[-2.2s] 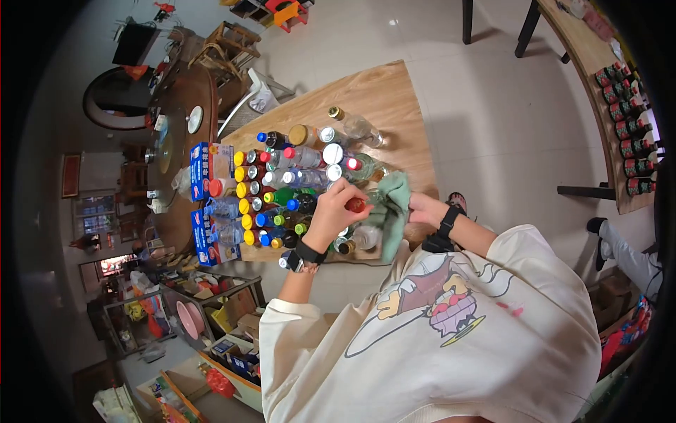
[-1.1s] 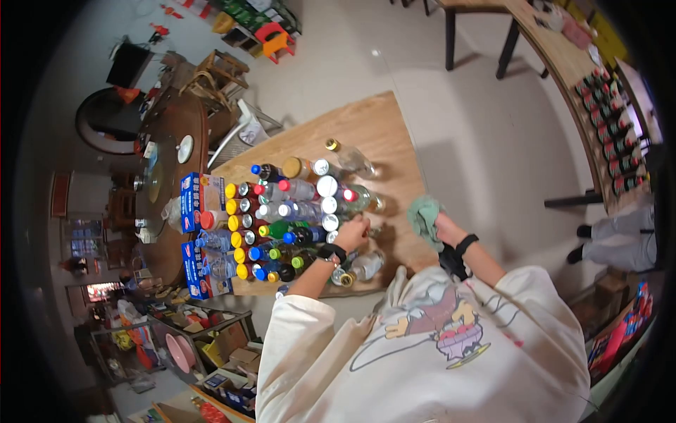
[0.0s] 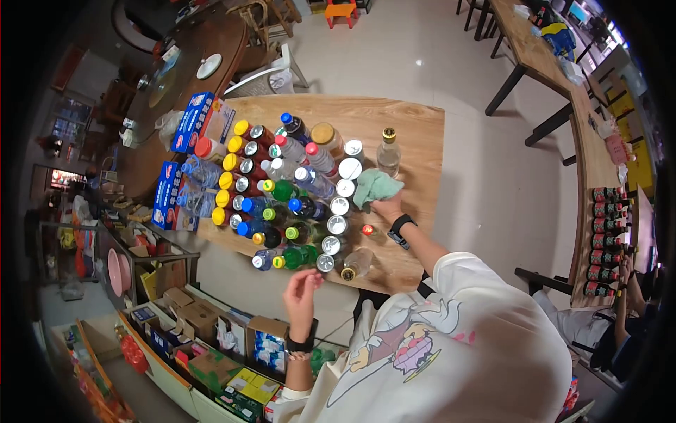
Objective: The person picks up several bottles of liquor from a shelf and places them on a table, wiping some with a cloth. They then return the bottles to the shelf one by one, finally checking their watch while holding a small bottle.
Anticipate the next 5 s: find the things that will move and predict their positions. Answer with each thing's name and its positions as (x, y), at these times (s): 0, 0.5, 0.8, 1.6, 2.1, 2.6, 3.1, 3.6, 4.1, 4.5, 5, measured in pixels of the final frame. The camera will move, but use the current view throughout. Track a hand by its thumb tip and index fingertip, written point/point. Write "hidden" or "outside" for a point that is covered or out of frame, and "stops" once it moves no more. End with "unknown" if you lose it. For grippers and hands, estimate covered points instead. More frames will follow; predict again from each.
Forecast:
green cloth: (374, 187) (410, 199) (450, 212) (465, 222) (509, 216) (468, 256) (468, 232) (458, 212) (411, 109) (388, 129) (388, 127)
large red-capped liquor bottle: (378, 197) (404, 219) (431, 255) (447, 264) (462, 257) (441, 234) (450, 257) (420, 218) (388, 194) (384, 196) (382, 195)
left hand: (315, 278)/(317, 271) (417, 293)/(415, 280) (439, 270)/(410, 232) (456, 285)/(436, 248) (464, 294)/(447, 242) (462, 269)/(431, 228) (464, 273)/(447, 231) (438, 225)/(416, 208) (401, 194)/(373, 189) (397, 196)/(370, 192) (411, 207)/(394, 205)
right hand: (368, 201)/(374, 183) (395, 209)/(402, 192) (442, 218)/(441, 200) (461, 235)/(465, 209) (509, 231)/(488, 203) (481, 234)/(446, 233) (457, 232)/(448, 235) (454, 205)/(449, 199) (409, 131)/(404, 121) (376, 144)/(376, 137) (373, 128)/(376, 125)

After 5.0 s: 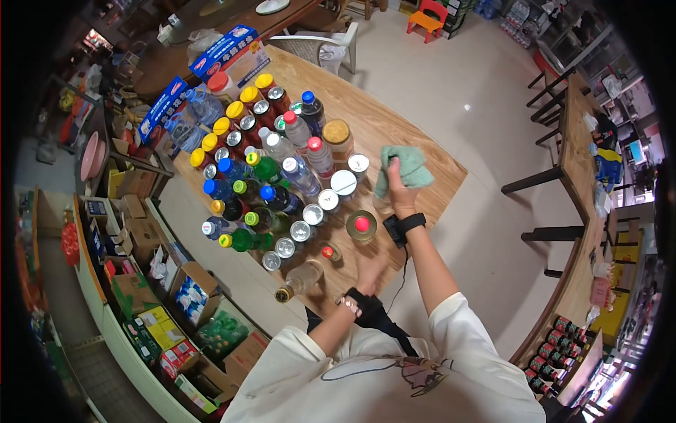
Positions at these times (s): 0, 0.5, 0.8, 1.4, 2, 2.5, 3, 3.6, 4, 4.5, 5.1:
green cloth: (406, 167) (479, 198) (508, 235) (362, 416) (205, 417) (155, 348) (104, 272) (89, 223) (84, 204) (101, 159) (118, 105)
clear gold-capped liquor bottle: (389, 198) (431, 235) (447, 268) (399, 286) (239, 354) (190, 305) (158, 282) (118, 228) (92, 195) (108, 168) (115, 122)
left hand: (383, 250)/(368, 239) (423, 257)/(404, 221) (440, 304)/(435, 262) (378, 371)/(377, 349) (235, 411)/(229, 390) (184, 355)/(166, 337) (141, 315)/(149, 294) (97, 252)/(107, 236) (82, 203)/(82, 198) (96, 163)/(95, 152) (109, 120)/(109, 112)
right hand: (389, 160)/(394, 158) (507, 181)/(491, 173) (551, 216)/(531, 206) (365, 398)/(356, 388) (191, 390)/(173, 366) (166, 346)/(160, 328) (119, 262)/(117, 262) (101, 236)/(101, 225) (92, 211)/(94, 206) (110, 161)/(108, 162) (126, 105)/(128, 104)

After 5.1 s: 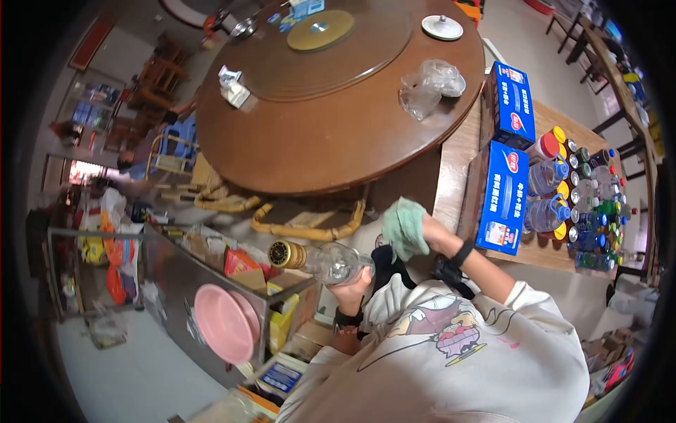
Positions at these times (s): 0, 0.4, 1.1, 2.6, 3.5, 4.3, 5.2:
green cloth: (405, 227) (360, 147) stops
clear gold-capped liquor bottle: (327, 262) (290, 214) (473, 274) (599, 388) (581, 421) hidden hidden
left hand: (367, 270)/(337, 254) (320, 230)/(303, 214) (452, 301)/(463, 262) (582, 390)/(588, 386) (578, 410)/(575, 414) unknown
right hand: (396, 220)/(391, 216) (372, 167)/(379, 159) (451, 310)/(492, 272) (597, 387)/(598, 391) (588, 413)/(580, 422) unknown

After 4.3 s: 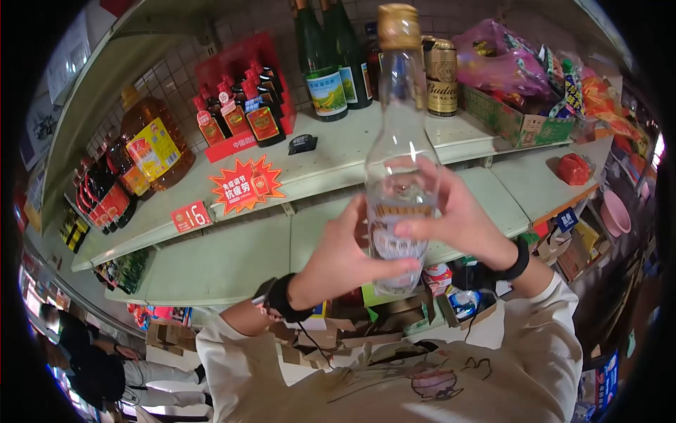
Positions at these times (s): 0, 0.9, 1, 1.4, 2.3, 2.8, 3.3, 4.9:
clear gold-capped liquor bottle: (401, 169) (371, 75) (362, 77) (219, 128) (176, 131) stops
left hand: (413, 263)/(391, 203) (391, 95)/(366, 76) (384, 95)/(362, 87) (225, 127)/(234, 138) (183, 157)/(189, 136) (116, 184)/(123, 162) (355, 401)/(373, 370) outside
right hand: (397, 230)/(389, 161) (372, 79)/(374, 72) (362, 77)/(360, 78) (201, 115)/(231, 121) (176, 151)/(191, 136) (141, 181)/(159, 134) (321, 414)/(359, 381) outside

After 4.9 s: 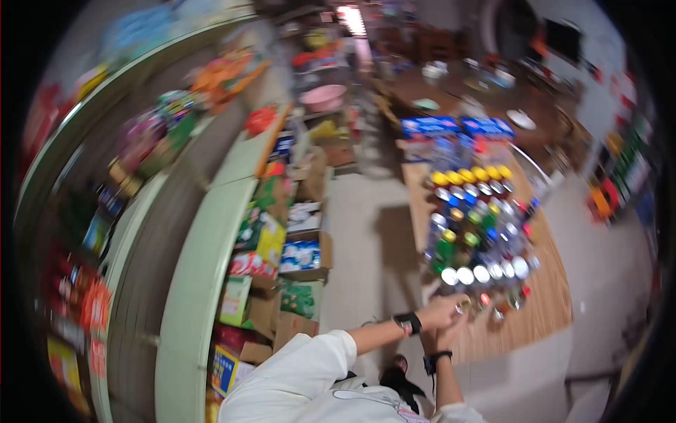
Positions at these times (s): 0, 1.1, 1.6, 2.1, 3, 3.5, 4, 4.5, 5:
clear gold-capped liquor bottle: (456, 311) hidden hidden (56, 350) (61, 346) hidden hidden hidden hidden
left hand: (461, 314)/(461, 297) (98, 403)/(77, 384) unknown
right hand: (456, 313)/(462, 304) (111, 420)/(103, 406) (68, 374)/(68, 352) (71, 339)/(65, 305) (75, 341)/(68, 308) (165, 392)/(165, 391) (329, 394)/(325, 385) (452, 363)/(460, 354) (505, 311)/(525, 290)

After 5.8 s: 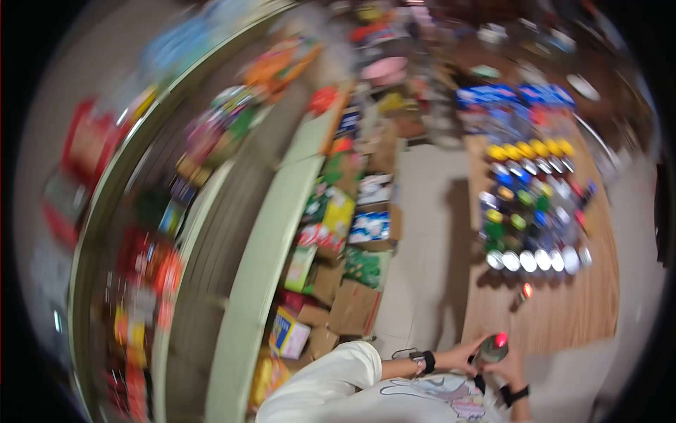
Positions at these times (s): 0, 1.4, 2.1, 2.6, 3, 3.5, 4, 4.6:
large red-capped liquor bottle: (490, 351) (128, 307) (137, 311) (137, 310) (136, 310) (136, 310) hidden hidden
left hand: (476, 372)/(493, 331) (135, 306)/(123, 301) (140, 311)/(132, 307) (148, 316)/(144, 313) (162, 349)/(154, 339) (295, 354)/(300, 345) (410, 356)/(413, 347) (484, 324)/(486, 323)
right hand: (482, 365)/(495, 340) (122, 307)/(124, 294) (131, 310)/(133, 296) (144, 314)/(140, 297) (172, 335)/(171, 336) (292, 337)/(292, 333) (414, 337)/(419, 330) (514, 297)/(530, 287)

